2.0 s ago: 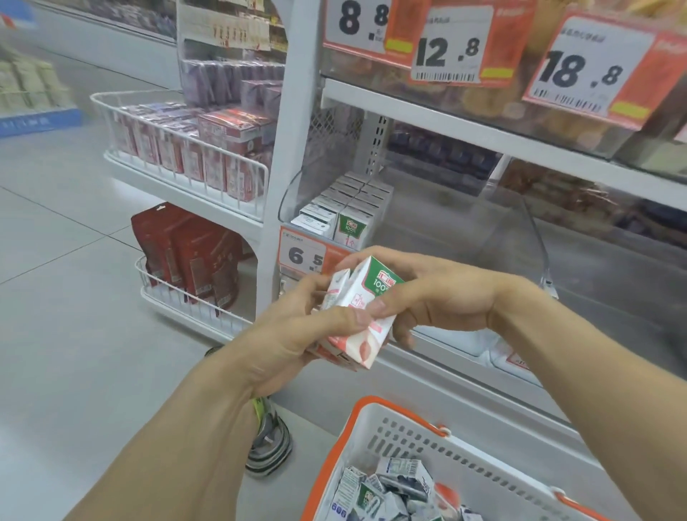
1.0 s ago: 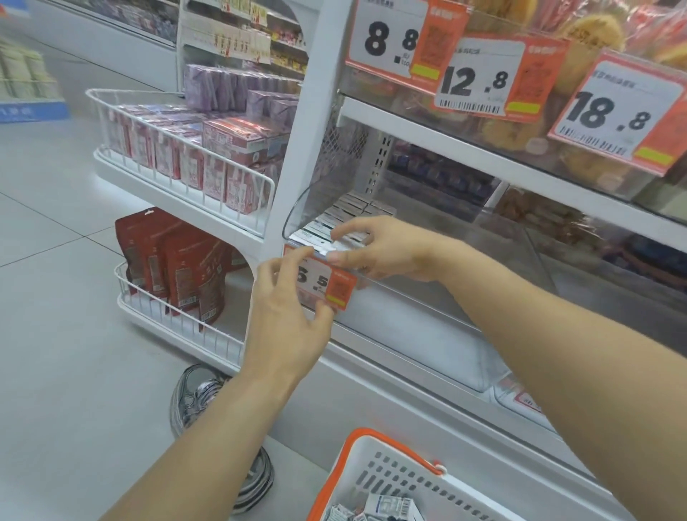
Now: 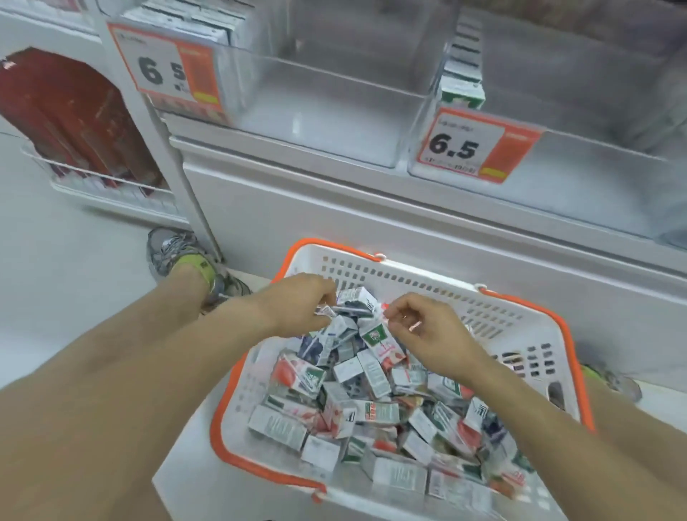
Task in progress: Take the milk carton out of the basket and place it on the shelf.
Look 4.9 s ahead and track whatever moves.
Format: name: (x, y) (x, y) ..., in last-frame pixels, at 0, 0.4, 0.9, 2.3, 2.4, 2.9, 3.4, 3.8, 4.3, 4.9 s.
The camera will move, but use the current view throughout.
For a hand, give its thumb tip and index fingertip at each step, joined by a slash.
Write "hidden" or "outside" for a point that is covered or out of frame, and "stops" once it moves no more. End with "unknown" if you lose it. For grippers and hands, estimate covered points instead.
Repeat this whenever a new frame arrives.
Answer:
peach drink carton: (381, 342) (381, 342) (382, 341) (394, 156) (356, 74) (306, 4) (305, 15) stops
blueberry drink carton: hidden hidden (323, 338) (265, 196) (241, 177) (221, 150) (235, 124) (416, 169) outside outside
left hand: (329, 315)/(330, 301) (339, 338)/(335, 316) (328, 354)/(330, 324) (270, 137)/(300, 173) (264, 112)/(258, 134) (239, 105)/(234, 100) (200, 1)/(269, 84) (485, 65)/(474, 109) outside (643, 203)/(668, 165)
right hand: (392, 323)/(385, 319) (430, 356)/(429, 338) (387, 353)/(387, 314) (412, 174)/(428, 145) (370, 101)/(401, 64) outside outside (446, 144)/(447, 110) outside outside

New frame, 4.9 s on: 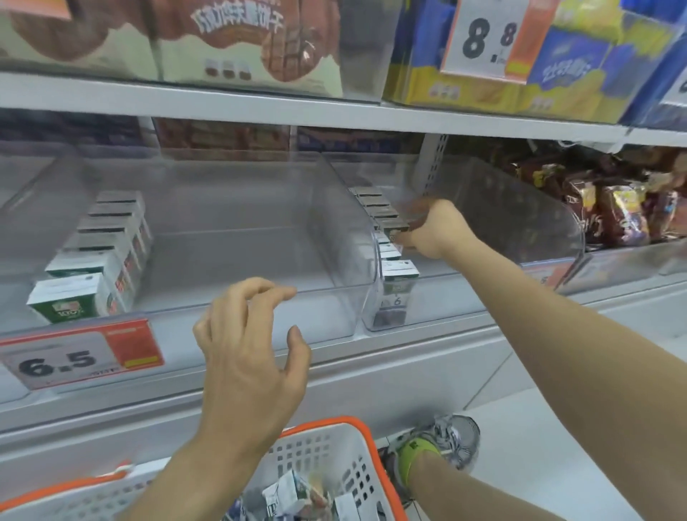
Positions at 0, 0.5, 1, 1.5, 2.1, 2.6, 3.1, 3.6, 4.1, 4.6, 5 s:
orange drink carton: hidden hidden outside outside outside (271, 514) (139, 271) (42, 291) (54, 312) stops
left hand: (292, 332)/(291, 293) (258, 509)/(266, 503) outside outside outside outside outside outside outside unknown
right hand: (392, 237)/(409, 215) (310, 482)/(306, 471) outside outside outside outside/(268, 484) (108, 308)/(165, 212) outside/(16, 276) (4, 304)/(14, 294) outside outside

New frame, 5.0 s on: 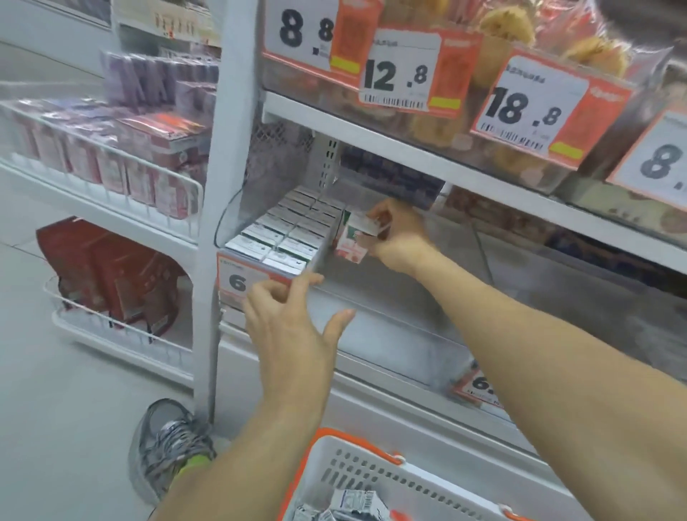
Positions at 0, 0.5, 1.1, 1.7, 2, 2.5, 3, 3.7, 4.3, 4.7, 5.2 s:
peach drink carton: hidden hidden hidden hidden hidden outside (619, 455) outside (561, 347) (416, 232) (345, 230)
peach drink carton: hidden hidden hidden outside outside outside outside outside (563, 400) (413, 253) (333, 260)
left hand: (349, 309)/(321, 275) (347, 315)/(320, 269) outside outside outside outside (623, 423)/(618, 454) outside (440, 326)/(432, 314) (319, 304)/(321, 256) (316, 312)/(312, 261)
right hand: (359, 238)/(370, 218) (374, 238)/(375, 210) outside outside outside outside outside/(663, 479) outside/(640, 410) (581, 428)/(575, 359) (406, 266)/(420, 226) (333, 263)/(359, 217)

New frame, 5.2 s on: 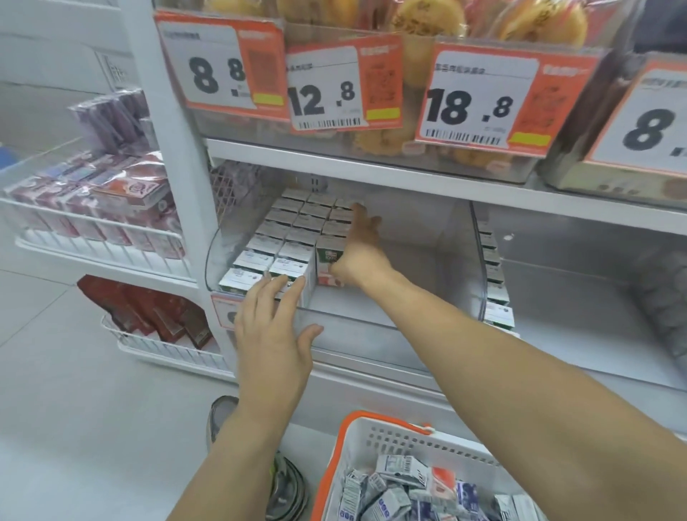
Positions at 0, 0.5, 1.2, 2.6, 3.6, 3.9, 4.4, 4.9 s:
blueberry drink carton: hidden hidden (403, 520) (506, 504) (580, 422) (609, 456) (685, 517) outside
blueberry drink carton: hidden hidden hidden (556, 491) (648, 427) (634, 458) outside outside
left hand: (316, 328)/(301, 282) (317, 330)/(303, 282) outside/(388, 499) (493, 463)/(506, 478) (583, 397)/(604, 424) (617, 439)/(628, 459) outside outside
right hand: (332, 265)/(350, 212) (338, 269)/(365, 221) outside outside/(536, 448) outside/(597, 408) (661, 475)/(620, 421) outside/(592, 407) outside

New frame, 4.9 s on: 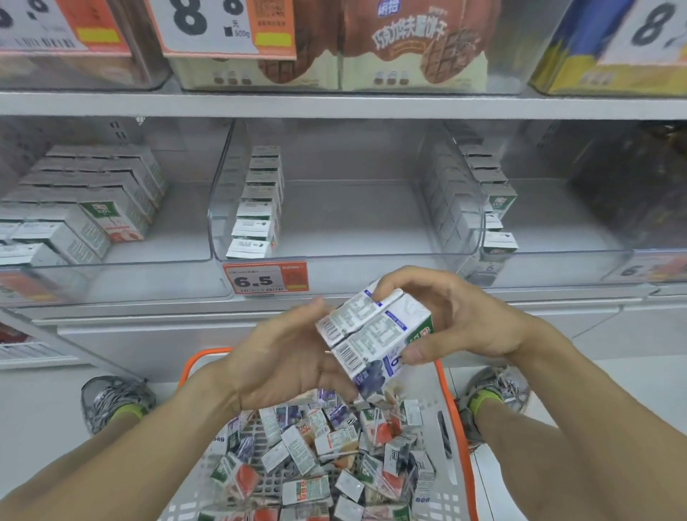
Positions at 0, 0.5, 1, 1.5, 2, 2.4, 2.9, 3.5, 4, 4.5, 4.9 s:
blueberry drink carton: (354, 314) (613, 166) (515, 210) (509, 204) stops
blueberry drink carton: (383, 345) (600, 202) (517, 226) stops
peach drink carton: hidden hidden hidden hidden hidden hidden (296, 445) (303, 436) (301, 396) (258, 332) (242, 319)
orange drink carton: hidden hidden hidden hidden hidden (336, 440) (336, 440) (333, 446) (339, 409) (322, 370) (317, 311)
left hand: (339, 306)/(376, 321) (462, 257)/(451, 219) (487, 271)/(478, 209) (486, 271)/(470, 209) (481, 268)/(473, 210) (343, 385)/(344, 369) (304, 458)/(278, 441) (305, 456)/(296, 426) (292, 404)/(292, 386) (271, 304)/(290, 314) (242, 288)/(282, 291)
right hand: (402, 356)/(375, 302) (577, 228)/(619, 181) (518, 245)/(490, 214) (504, 253)/(511, 216) (514, 248)/(520, 225) (417, 308)/(412, 308) (373, 455)/(363, 429) (350, 451)/(345, 424) (342, 419)/(365, 406) (320, 378)/(344, 366) (312, 325)/(345, 320)

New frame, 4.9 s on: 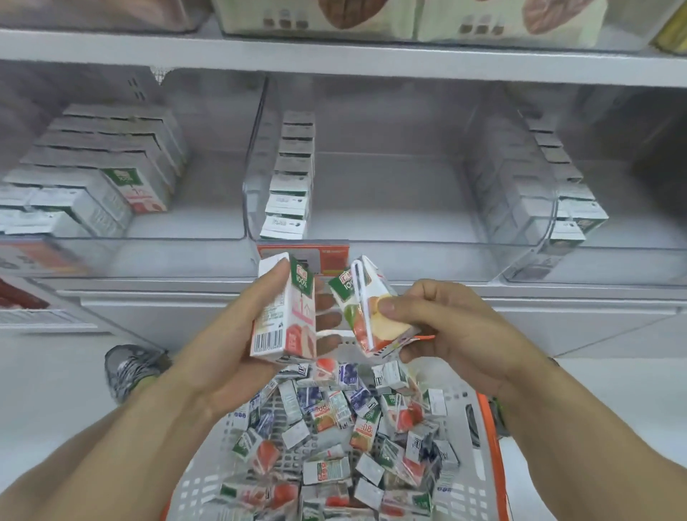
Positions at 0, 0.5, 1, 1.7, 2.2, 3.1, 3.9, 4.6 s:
peach drink carton: (286, 308) (305, 336) (295, 354) (243, 275) (175, 264) (94, 182) (105, 209) hidden
orange drink carton: (371, 306) (347, 316) (366, 340) (342, 139) (328, 141) (328, 141) (328, 141) hidden
left hand: (286, 274)/(327, 278) (358, 335)/(360, 320) (345, 323)/(364, 329) (233, 273)/(287, 243) (142, 237)/(242, 238) (117, 258)/(64, 228) (260, 379)/(255, 358) outside/(253, 500)
right hand: (368, 322)/(399, 316) (381, 321)/(369, 300) (390, 342)/(378, 303) (345, 139)/(351, 113) (335, 160)/(332, 157) (97, 182)/(103, 146) (305, 364)/(298, 362) (336, 476)/(324, 454)

